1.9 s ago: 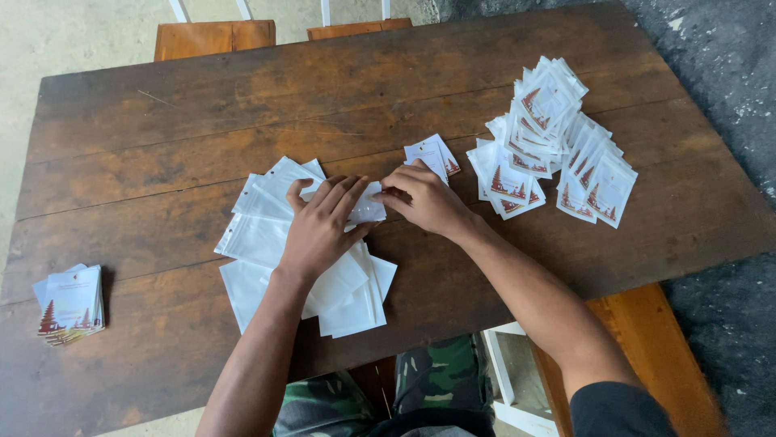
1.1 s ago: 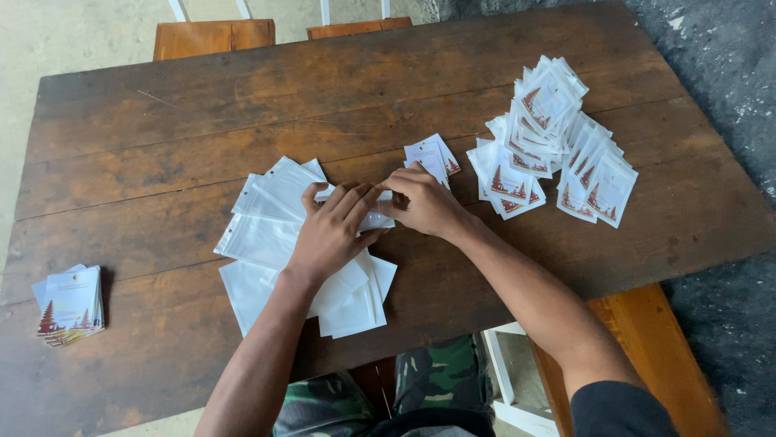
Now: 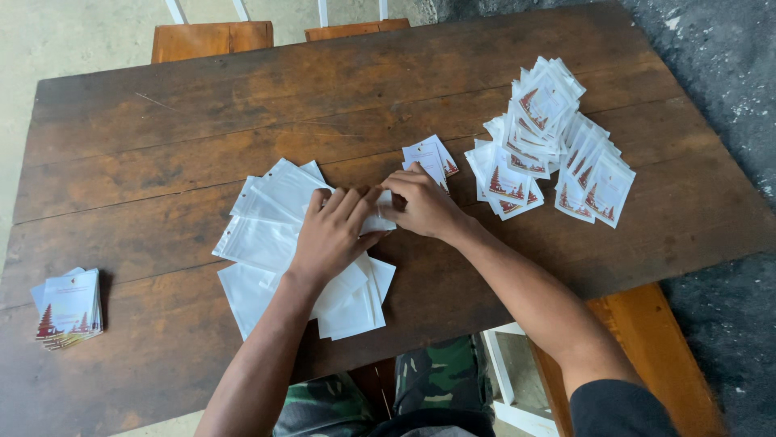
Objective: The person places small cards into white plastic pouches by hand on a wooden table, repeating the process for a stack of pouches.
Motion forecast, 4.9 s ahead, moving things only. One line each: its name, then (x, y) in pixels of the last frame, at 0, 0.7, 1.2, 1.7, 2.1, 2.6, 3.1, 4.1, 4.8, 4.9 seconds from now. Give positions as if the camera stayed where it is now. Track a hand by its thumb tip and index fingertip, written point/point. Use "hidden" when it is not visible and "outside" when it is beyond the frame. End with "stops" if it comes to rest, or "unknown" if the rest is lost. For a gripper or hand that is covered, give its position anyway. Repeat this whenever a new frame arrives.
white plastic pouch with a card inside: (361, 210) (356, 195) (366, 195) (364, 197) (360, 210) (367, 216) (368, 214) (365, 208) (360, 200) (358, 195)
left hand: (383, 231)/(380, 190) (352, 198)/(344, 163) (351, 195)/(342, 175) (349, 192)/(341, 174) (354, 198)/(344, 196) (353, 200)/(341, 210) (356, 196)/(343, 203) (337, 186)/(342, 196) (323, 184)/(333, 186) (321, 181)/(330, 179)
right hand: (373, 205)/(382, 201) (379, 188)/(381, 189) (382, 181)/(388, 188) (381, 178)/(386, 188) (375, 194)/(380, 202) (375, 191)/(385, 197) (375, 184)/(385, 192) (385, 177)/(386, 191) (380, 180)/(378, 182) (376, 186)/(373, 186)

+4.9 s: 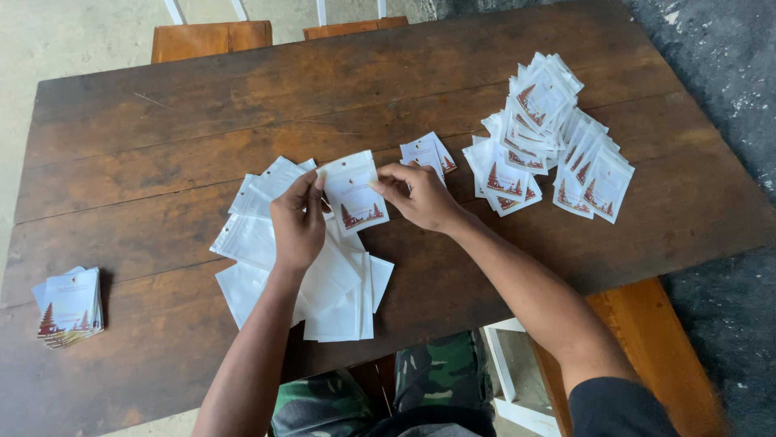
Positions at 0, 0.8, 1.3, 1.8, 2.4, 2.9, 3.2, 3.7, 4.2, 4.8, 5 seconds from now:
white plastic pouch with a card inside: (354, 192) (499, 72) (542, 92) (548, 94) (543, 98) stops
white plastic zip pouch: hidden (273, 200) (273, 200) (297, 192) (304, 192) (351, 201) (354, 184) (352, 183) (352, 181) (344, 188) (348, 173)
left hand: (317, 179)/(327, 176) (342, 188)/(308, 144) (333, 182)/(309, 147) (272, 178)/(250, 161) (299, 196)/(271, 171) (341, 194)/(320, 164) (338, 195)/(329, 171) (338, 195)/(329, 175) (342, 194)/(336, 175) (329, 188)/(323, 166) (320, 178)/(320, 173)
right hand: (373, 183)/(370, 183) (512, 94)/(532, 73) (559, 105)/(557, 100) (562, 96)/(554, 100) (383, 167)/(387, 151) (364, 195)/(374, 202) (371, 181)/(381, 196) (370, 186)/(380, 198) (370, 187)/(378, 198) (376, 186)/(371, 182) (377, 180)/(374, 177)

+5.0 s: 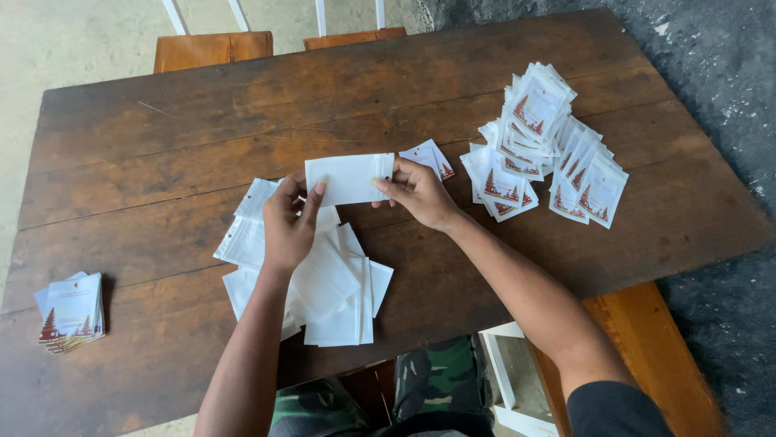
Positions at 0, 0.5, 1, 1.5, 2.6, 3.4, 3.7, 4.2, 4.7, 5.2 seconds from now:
white plastic zip pouch: (349, 178) (351, 182) (349, 183) (347, 192) (341, 198) (329, 193) stops
small card with red temple print: (420, 163) (420, 163) (420, 163) (420, 163) (420, 163) (415, 184) (401, 181) (404, 185) (409, 183) (407, 177)
left hand: (321, 183)/(321, 179) (324, 185)/(324, 191) (345, 203)/(304, 151) (372, 209)/(365, 164) (370, 216)/(363, 175) (365, 209)/(346, 169) stops
right hand: (377, 185)/(374, 182) (378, 182)/(375, 178) (381, 183)/(376, 177) (368, 188)/(361, 180) (362, 203)/(369, 203) (434, 194)/(405, 175) (403, 203)/(409, 173) (397, 200)/(401, 166) (395, 192)/(401, 169) (398, 201)/(402, 158)

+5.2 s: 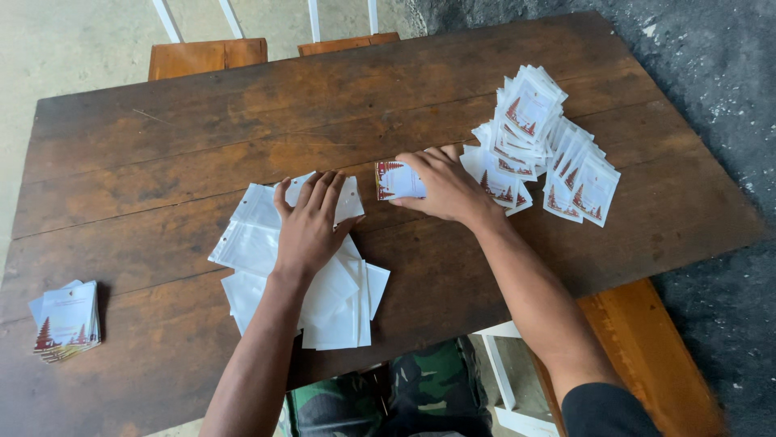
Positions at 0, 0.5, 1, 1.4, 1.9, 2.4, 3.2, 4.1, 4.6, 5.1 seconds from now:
white plastic zip pouch: (324, 199) (322, 199) (322, 198) (323, 200) (329, 203) (333, 205) (344, 203) (343, 208) (349, 212) (353, 216)
small card with red temple print: (401, 180) (395, 182) (378, 189) (373, 197) (367, 201) (359, 204) (354, 204) (351, 209) (356, 213) hidden
left hand: (360, 218)/(341, 173) (359, 217)/(338, 173) (358, 213)/(334, 172) (353, 214)/(338, 175) (357, 218)/(346, 182) (364, 224)/(347, 181) (364, 226)/(343, 180) (373, 225)/(358, 183) (379, 228)/(367, 189) (380, 233)/(376, 195)
right hand: (394, 204)/(397, 162) (388, 206)/(385, 163) (371, 203)/(373, 176) (366, 206)/(367, 186) (367, 212)/(365, 191) (364, 223)/(359, 186) (380, 191)/(390, 198) (367, 200)/(381, 200) (363, 208)/(377, 202) (364, 205)/(376, 205)

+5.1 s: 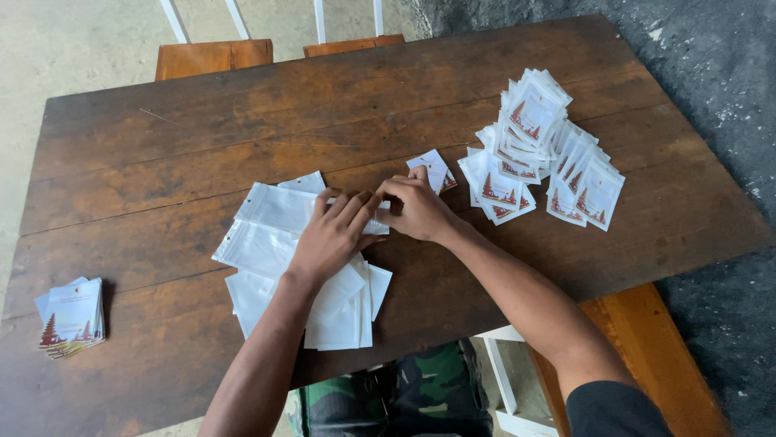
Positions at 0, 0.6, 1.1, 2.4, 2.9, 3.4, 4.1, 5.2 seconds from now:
white plastic zip pouch: (355, 216) (359, 215) (355, 200) (354, 211) (363, 223) (357, 220) (357, 220) (390, 161)
small card with red temple print: hidden hidden (354, 205) (356, 221) (364, 232) (358, 229) (358, 228) (391, 170)
left hand: (382, 233)/(379, 196) (389, 238)/(380, 195) (378, 219)/(341, 165) (338, 192)/(331, 178) (353, 204)/(343, 207) (343, 196)/(336, 206) (330, 191)/(335, 200) (341, 196)/(313, 157)
right hand: (366, 206)/(379, 206) (373, 205)/(380, 210) (369, 209)/(386, 212) (367, 207)/(377, 210) (369, 196)/(373, 202) (368, 190)/(373, 202) (375, 186)/(371, 196) (389, 184)/(388, 148)

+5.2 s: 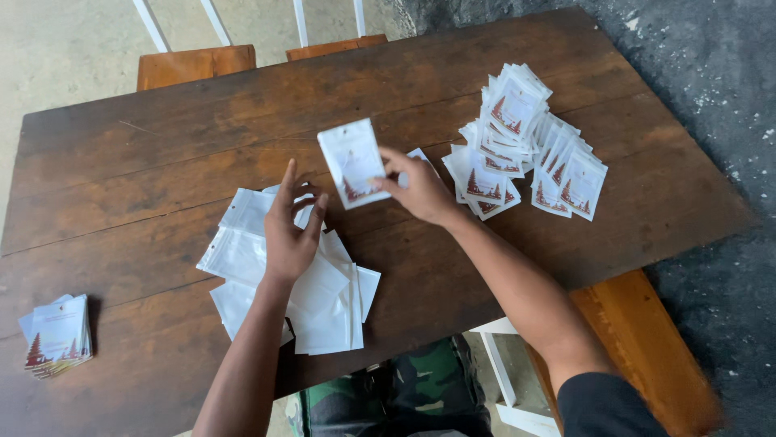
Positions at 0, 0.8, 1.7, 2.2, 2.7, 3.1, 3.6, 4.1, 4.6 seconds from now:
white plastic zip pouch: (354, 164) (538, 95) (529, 137) stops
small card with red temple print: (356, 172) (535, 101) (528, 142) stops
empty white plastic pouch: (252, 218) (252, 218) (277, 203) (297, 201) (341, 198) (339, 199) (326, 200) (332, 196) (337, 190)
empty white plastic pouch: (295, 190) (295, 190) (295, 190) (318, 197) (343, 218) (346, 226) stops
left hand: (322, 200)/(291, 162) (341, 206)/(339, 180) (268, 193)/(239, 177) (300, 205)/(257, 172) (310, 204)/(286, 170) (317, 214)/(301, 188) (302, 194)/(284, 164) (317, 204)/(284, 162) (321, 205)/(317, 186)
right hand: (370, 185)/(367, 149) (539, 109)/(543, 102) (436, 125)/(439, 116) (364, 194)/(365, 182) (352, 213)/(347, 194) (348, 219)/(348, 194) (342, 218)/(328, 189) (351, 196)/(352, 203) (353, 198)/(355, 201)

